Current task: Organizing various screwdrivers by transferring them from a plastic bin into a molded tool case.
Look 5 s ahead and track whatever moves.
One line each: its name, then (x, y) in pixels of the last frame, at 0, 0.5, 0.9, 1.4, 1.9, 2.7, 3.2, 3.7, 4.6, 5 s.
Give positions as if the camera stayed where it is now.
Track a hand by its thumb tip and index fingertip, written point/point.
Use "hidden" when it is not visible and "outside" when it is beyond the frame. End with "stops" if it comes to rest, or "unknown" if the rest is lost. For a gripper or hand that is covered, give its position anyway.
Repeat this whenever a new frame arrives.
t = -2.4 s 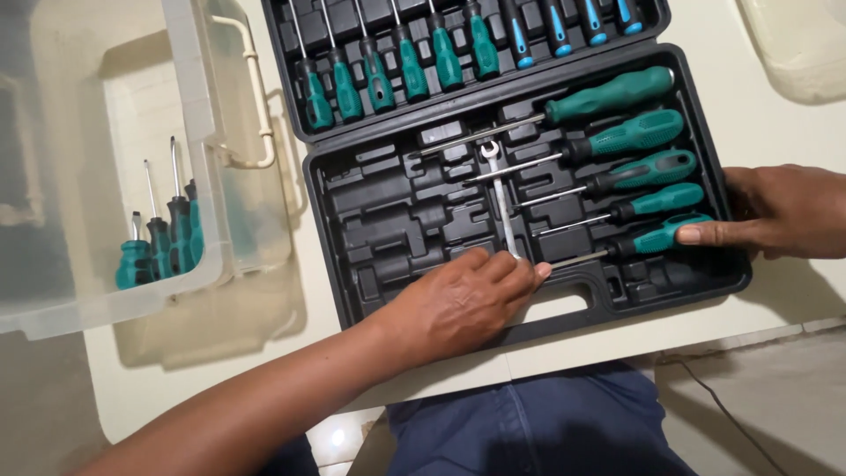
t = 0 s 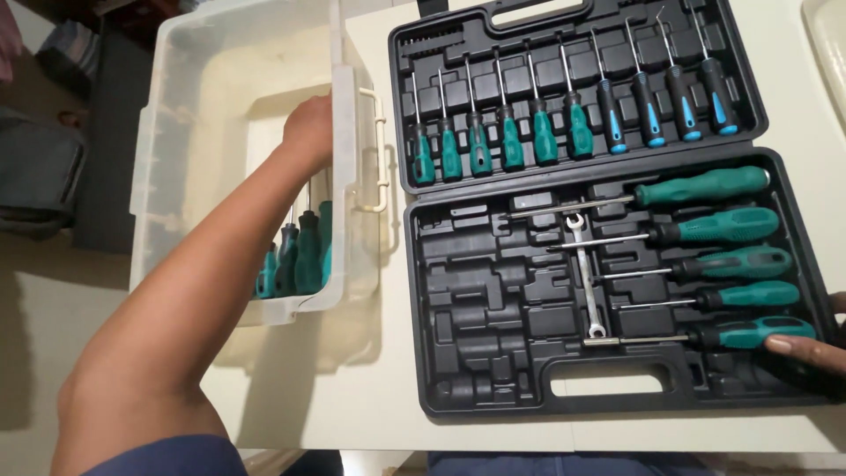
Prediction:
stubby teal screwdriver: hidden hidden (254, 49) (750, 401) (774, 398) (768, 385) (768, 385) (756, 386) hidden hidden
left hand: (355, 128)/(339, 117) (337, 90)/(335, 95) (283, 52)/(260, 67) (709, 419)/(738, 375) (719, 413)/(705, 409) (725, 419)/(711, 394) (725, 405)/(727, 381) (710, 409)/(725, 383) (436, 366)/(419, 341) (242, 210)/(235, 225)

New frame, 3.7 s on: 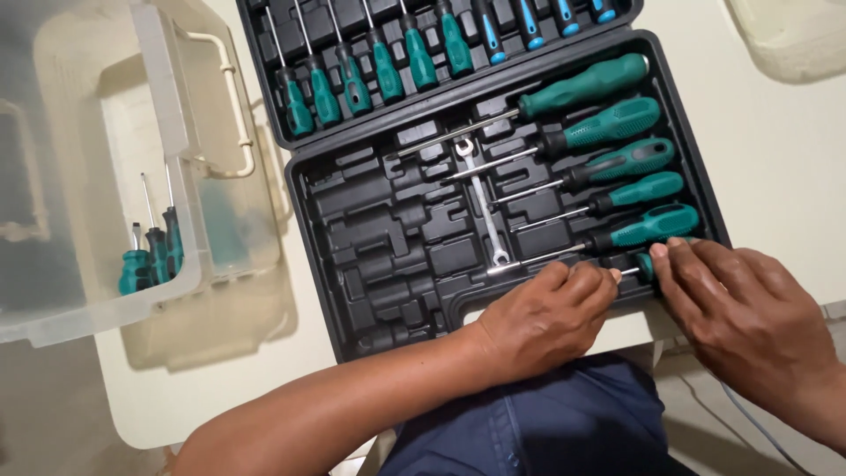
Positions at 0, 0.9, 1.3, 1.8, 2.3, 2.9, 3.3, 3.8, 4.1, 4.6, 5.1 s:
long green-handled flathead screwdriver: (201, 179) (201, 179) (201, 179) (201, 179) (201, 179) (233, 175) (198, 149) (38, 110) (223, 105) (470, 98) (436, 153)
left hand: (607, 297)/(620, 269) (295, 312)/(261, 289) (77, 187)/(82, 206) (140, 186)/(127, 187) (210, 181)/(162, 202) (216, 183)/(215, 189) (195, 182)/(194, 195) outside outside/(105, 38) (413, 147)/(372, 129) (364, 202)/(346, 164)
right hand: (672, 291)/(655, 250) (604, 239)/(605, 192) (426, 210)/(422, 165) (351, 174)/(369, 157) (161, 191)/(188, 154) (166, 195)/(224, 164) (151, 184)/(193, 157) outside unknown

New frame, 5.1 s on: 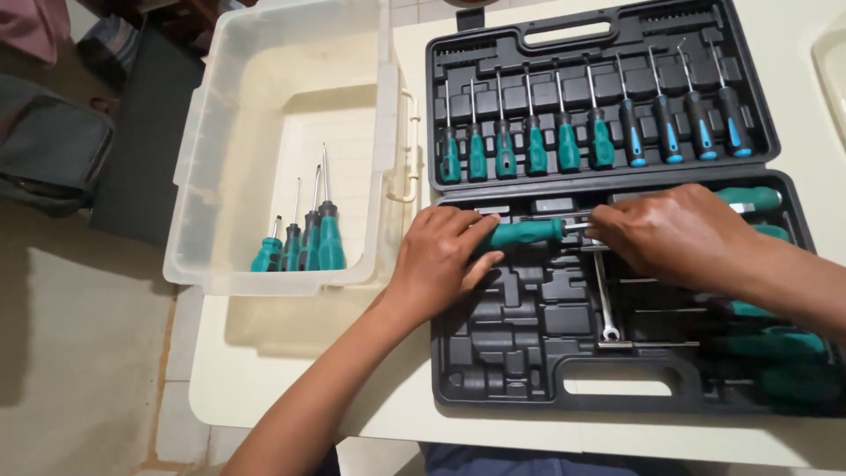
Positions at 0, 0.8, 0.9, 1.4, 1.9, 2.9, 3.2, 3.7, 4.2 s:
long green-handled flathead screwdriver: (555, 230) (539, 234) (539, 236) (536, 234) (537, 234) (530, 236) (520, 236) stops
left hand: (499, 254)/(495, 218) (487, 249)/(482, 227) (488, 248)/(483, 225) (489, 247)/(491, 222) (489, 247)/(491, 223) (503, 276)/(499, 239) (312, 128)/(296, 165) (361, 222)/(318, 221) (401, 241)/(364, 229)
right hand: (595, 232)/(619, 233) (618, 239)/(611, 221) (623, 239)/(615, 221) (681, 231)/(672, 222) (684, 233)/(686, 232) (670, 225)/(684, 213) (638, 252)/(651, 239) (644, 279)/(652, 262) (639, 266)/(646, 254)

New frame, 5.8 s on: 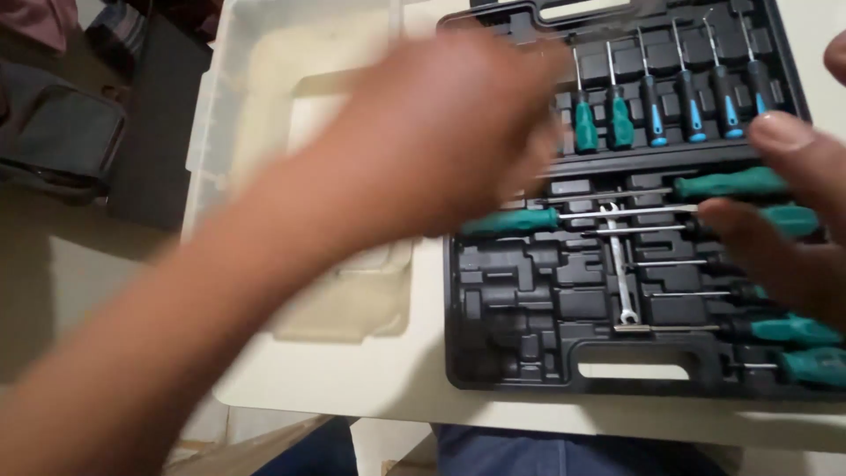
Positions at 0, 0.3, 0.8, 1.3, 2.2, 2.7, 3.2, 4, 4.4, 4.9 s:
teal flathead screwdriver with gray inset: hidden (584, 242) (547, 249) (539, 248) (546, 249) stops
left hand: (534, 112)/(518, 122) (587, 247)/(584, 254) (544, 252)/(540, 248) (516, 247)/(550, 232) (511, 249)/(514, 257) (511, 251)/(497, 255) (510, 260)/(498, 256) (518, 263)/(505, 251) (515, 242)/(516, 253) (523, 245)/(519, 255)

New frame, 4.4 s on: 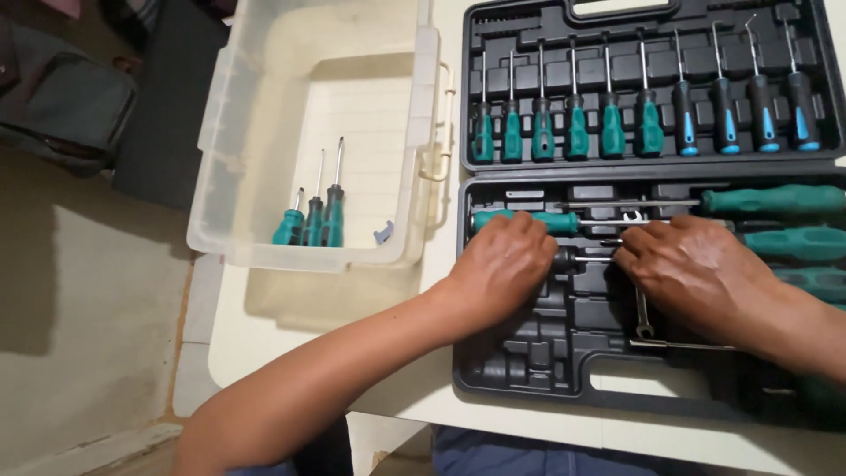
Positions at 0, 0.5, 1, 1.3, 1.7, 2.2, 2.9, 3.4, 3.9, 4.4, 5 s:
medium teal and black screwdriver: (334, 194) (334, 194) (334, 194) (345, 193) (320, 150) (420, 204) (590, 298) (551, 294) stops
left hand: (531, 250)/(531, 261) (540, 255)/(535, 264) (353, 152)/(314, 167) (325, 186)/(325, 201) (326, 112)/(310, 121) (533, 230)/(578, 241) (576, 296)/(569, 305) (528, 293)/(515, 301) (513, 297)/(517, 307) stops
right hand: (648, 267)/(639, 270) (660, 267)/(647, 266) (680, 278)/(695, 250) (717, 289)/(730, 244) (705, 287)/(712, 242) (735, 351)/(760, 305) (650, 310)/(640, 294) (631, 297)/(651, 304) (622, 300)/(637, 303) stops

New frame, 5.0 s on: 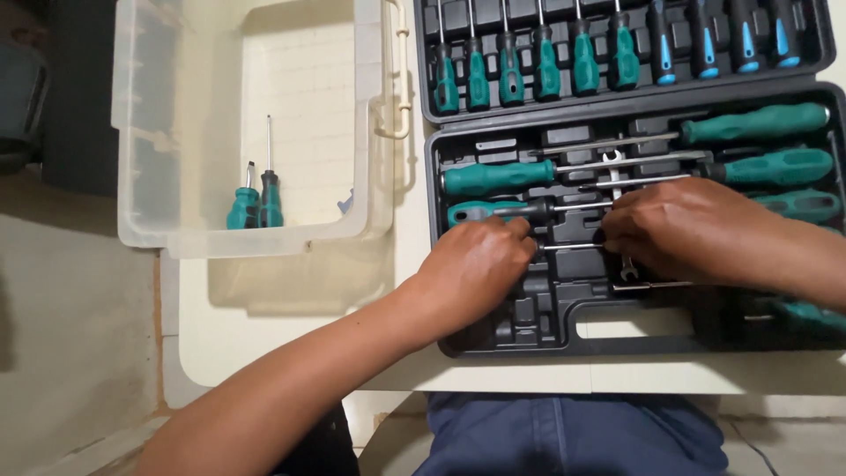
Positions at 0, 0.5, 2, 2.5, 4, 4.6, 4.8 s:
small thin teal and black screwdriver: (270, 178) (270, 178) (275, 174) (228, 44) (530, 278) stops
left hand: (497, 256)/(504, 265) (500, 257)/(505, 263) (279, 179)/(256, 192) outside/(204, 3) (503, 281)/(533, 262) (499, 287)/(533, 273) (499, 289)/(534, 271)
right hand: (612, 244)/(619, 248) (616, 242)/(627, 240) (643, 253)/(645, 234) (670, 228)/(674, 191) (622, 277)/(623, 270) (606, 280)/(622, 282) (605, 275)/(623, 283)

